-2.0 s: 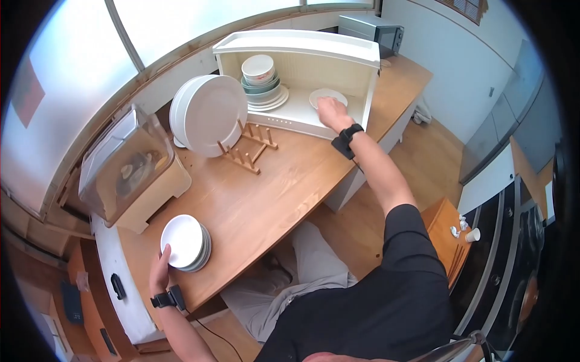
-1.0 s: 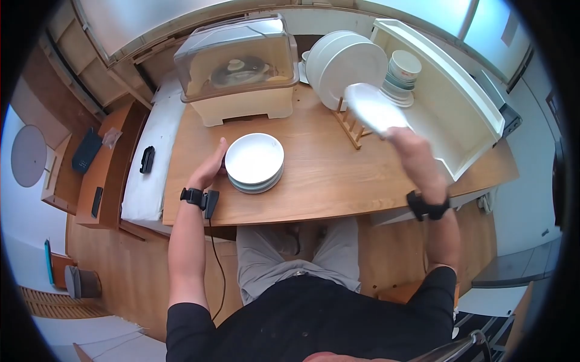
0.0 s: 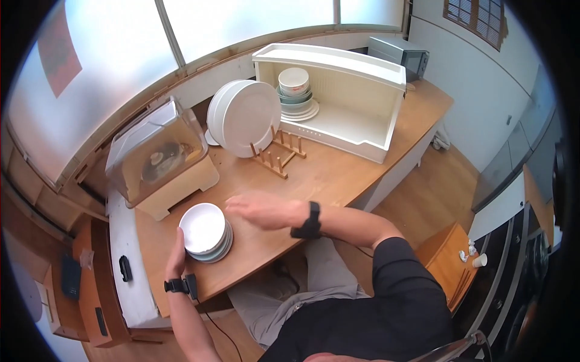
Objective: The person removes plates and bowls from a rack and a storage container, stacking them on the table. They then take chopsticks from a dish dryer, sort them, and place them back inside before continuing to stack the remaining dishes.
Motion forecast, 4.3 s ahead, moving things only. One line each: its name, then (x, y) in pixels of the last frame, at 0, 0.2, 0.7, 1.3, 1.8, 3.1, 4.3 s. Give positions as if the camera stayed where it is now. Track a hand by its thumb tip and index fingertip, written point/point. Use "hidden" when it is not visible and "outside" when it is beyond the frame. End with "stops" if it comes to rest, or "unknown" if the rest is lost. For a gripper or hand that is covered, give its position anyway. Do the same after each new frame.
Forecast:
white bowl with red pattern: (294, 81) (294, 81) (294, 80) (298, 75) (305, 105) (203, 228) (203, 228)
right hand: (247, 214)/(230, 207) (288, 141)/(286, 133) (304, 93)/(305, 83) (300, 84)/(304, 87) (321, 119)/(320, 119) (298, 108)/(300, 99) (312, 97)/(310, 98)

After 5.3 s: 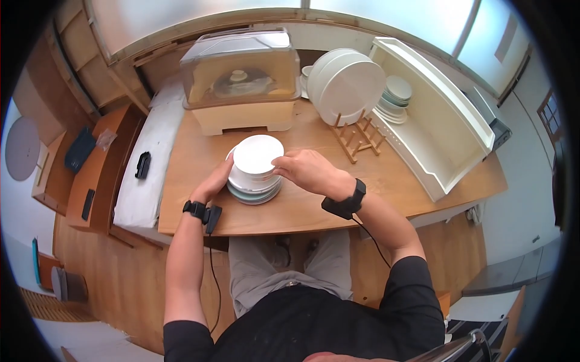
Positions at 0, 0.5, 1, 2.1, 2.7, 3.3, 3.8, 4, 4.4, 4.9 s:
bluish-white bowl: (398, 89) (398, 89) (398, 88) (278, 139) (257, 153) stops
small cream bowl: hidden hidden hidden (399, 87) (399, 87) (402, 88) (400, 89) (398, 90) (415, 82) (268, 129)
left hand: (232, 152)/(238, 152) (228, 158)/(235, 159) (227, 159)/(233, 162) (234, 153)/(238, 153) (233, 156)/(239, 155) (228, 160)/(234, 163) (226, 164)/(232, 170) (224, 163)/(230, 166) (229, 160)/(237, 161) (234, 155)/(240, 155)
right hand: (278, 172)/(278, 166) (406, 108)/(409, 104) (396, 100)/(397, 101) (300, 162)/(302, 155) (307, 151)/(306, 140) (402, 96)/(404, 97) (397, 103)/(402, 104) (398, 97)/(402, 101) (414, 93)/(415, 98) (281, 151)/(291, 143)

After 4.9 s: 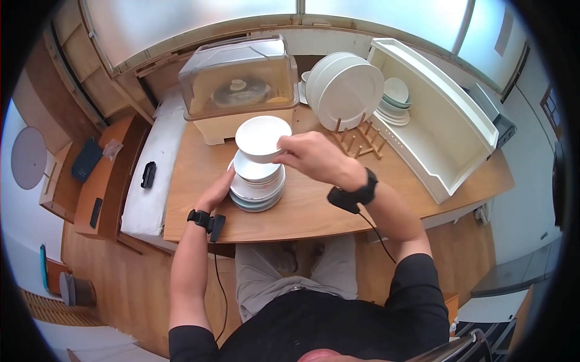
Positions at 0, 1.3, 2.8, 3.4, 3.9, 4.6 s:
small cream bowl: (264, 138) (253, 164) (253, 164) hidden hidden hidden
flared white bowl: (395, 91) (396, 92) (271, 141) (257, 154) stops
left hand: (235, 165)/(241, 164) (229, 176)/(233, 176) (235, 166)/(239, 166) (236, 165)/(240, 163) (229, 168)/(239, 171) (223, 179)/(227, 179)
right hand: (277, 160)/(287, 152) (411, 93)/(410, 92) (299, 133)/(300, 137) (277, 143)/(285, 153) (408, 124)/(406, 134) (400, 100)/(398, 101)

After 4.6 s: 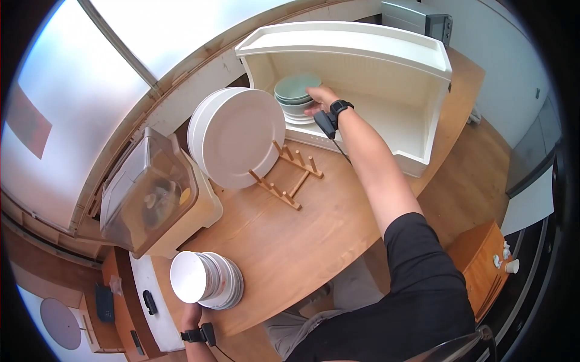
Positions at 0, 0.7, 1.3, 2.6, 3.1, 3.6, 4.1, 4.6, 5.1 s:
flared white bowl: (190, 277) (190, 277) (190, 277) (189, 275) (187, 274) (211, 256) (242, 248) (247, 252) (251, 251)
stack of green bowls: (297, 91) (315, 87) (330, 233) (280, 251) stops
wide white bowl: hidden hidden (222, 281) (217, 281) (216, 281) (244, 268) (266, 264) (274, 266) (276, 264)
left hand: (194, 287)/(200, 280) (193, 285)/(200, 277) (191, 282)/(199, 272) (168, 285)/(194, 286) (161, 286)/(184, 273) (170, 270)/(212, 260) (209, 256)/(230, 246) (227, 254)/(238, 243) (239, 254)/(239, 241)
right hand: (306, 89)/(307, 90) (328, 95)/(324, 91) (352, 239)/(339, 228) (182, 274)/(205, 258) (200, 279)/(206, 262) (226, 262)/(237, 235) (260, 254)/(265, 232) (268, 260)/(272, 236) (273, 263)/(274, 236)

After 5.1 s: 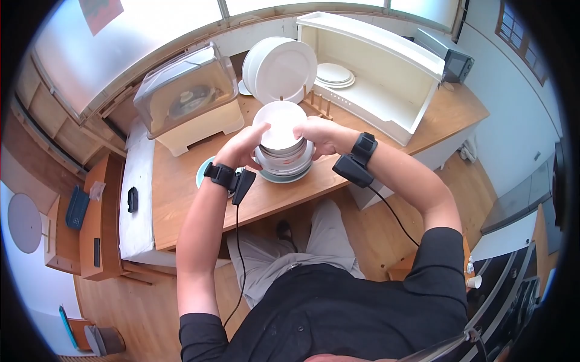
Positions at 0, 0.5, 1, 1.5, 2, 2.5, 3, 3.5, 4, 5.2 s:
flared white bowl: (280, 126) (280, 127) (280, 127) (262, 118) (245, 107) stops
stack of green bowls: (285, 170) (285, 170) (285, 169) (269, 160) (253, 145) stops
wide white bowl: (284, 161) (284, 160) (284, 159) (268, 150) (254, 136) stops
light blue saucer: (210, 174) (210, 174) (210, 174) (219, 174) (221, 174) (222, 171) (222, 171) (220, 171) (218, 172) (184, 192)
small white plate: hidden hidden (222, 180) (224, 181) (222, 180) (222, 180) (221, 181) (223, 180) (223, 180) (189, 196)
white saucer: hidden hidden (224, 183) (226, 183) (224, 183) (223, 183) (224, 184) (225, 182) (225, 183) (191, 200)
stack of white plates: (333, 76) (333, 76) (333, 76) (333, 76) (333, 76) (333, 76) (332, 74) (332, 73) (339, 75) (273, 195)
left hand: (271, 123)/(264, 130) (270, 121)/(265, 132) (200, 150)/(200, 156) (206, 169)/(196, 166) (204, 175)/(205, 174) (205, 174)/(205, 173) (208, 174)/(207, 172) (208, 174)/(205, 174) (206, 174)/(204, 175) (174, 198)/(179, 192)
right hand: (294, 137)/(294, 131) (289, 125)/(292, 126) (305, 133)/(294, 151) (291, 122)/(277, 137) (278, 118)/(269, 130) (350, 73)/(351, 79) (338, 72)/(340, 75) (336, 72)/(336, 76) (349, 75)/(350, 79) (293, 190)/(286, 183)

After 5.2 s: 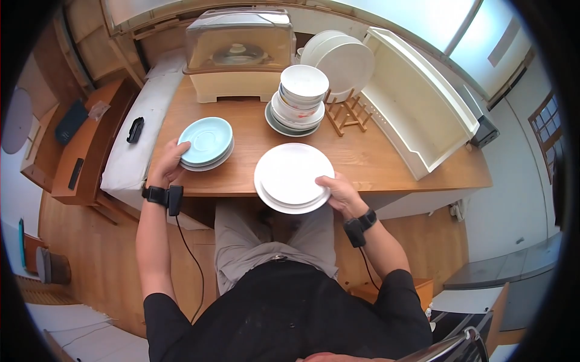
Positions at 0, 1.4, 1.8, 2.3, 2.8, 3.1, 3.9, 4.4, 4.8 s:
light blue saucer: (205, 140) (224, 134) (244, 143) (238, 152) (229, 157) (229, 157) hidden hidden hidden
small white plate: (207, 147) (223, 142) (181, 138) (212, 133) (229, 138) (247, 138) (245, 148) hidden hidden
white saucer: (208, 152) (223, 148) (181, 147) (212, 144) (226, 147) (186, 129) (230, 145) (237, 145) (229, 143)
stack of white plates: (294, 177) (233, 165) (233, 165) (233, 165) (233, 165) (233, 165) (233, 165) (235, 164) (228, 158)
left hand: (190, 143)/(196, 138) (201, 128)/(207, 131) (160, 135)/(167, 134) (191, 125)/(198, 126) (207, 121)/(212, 125) (167, 120)/(173, 122) (209, 131)/(207, 135) (225, 141)/(224, 135) (219, 139)/(218, 137)
right hand: (317, 180)/(311, 171) (249, 137)/(252, 142) (267, 144)/(269, 146) (259, 138)/(264, 147) (248, 141)/(252, 149) (264, 138)/(266, 148) (263, 142)/(272, 150) (249, 146)/(257, 145) (241, 147)/(261, 140)

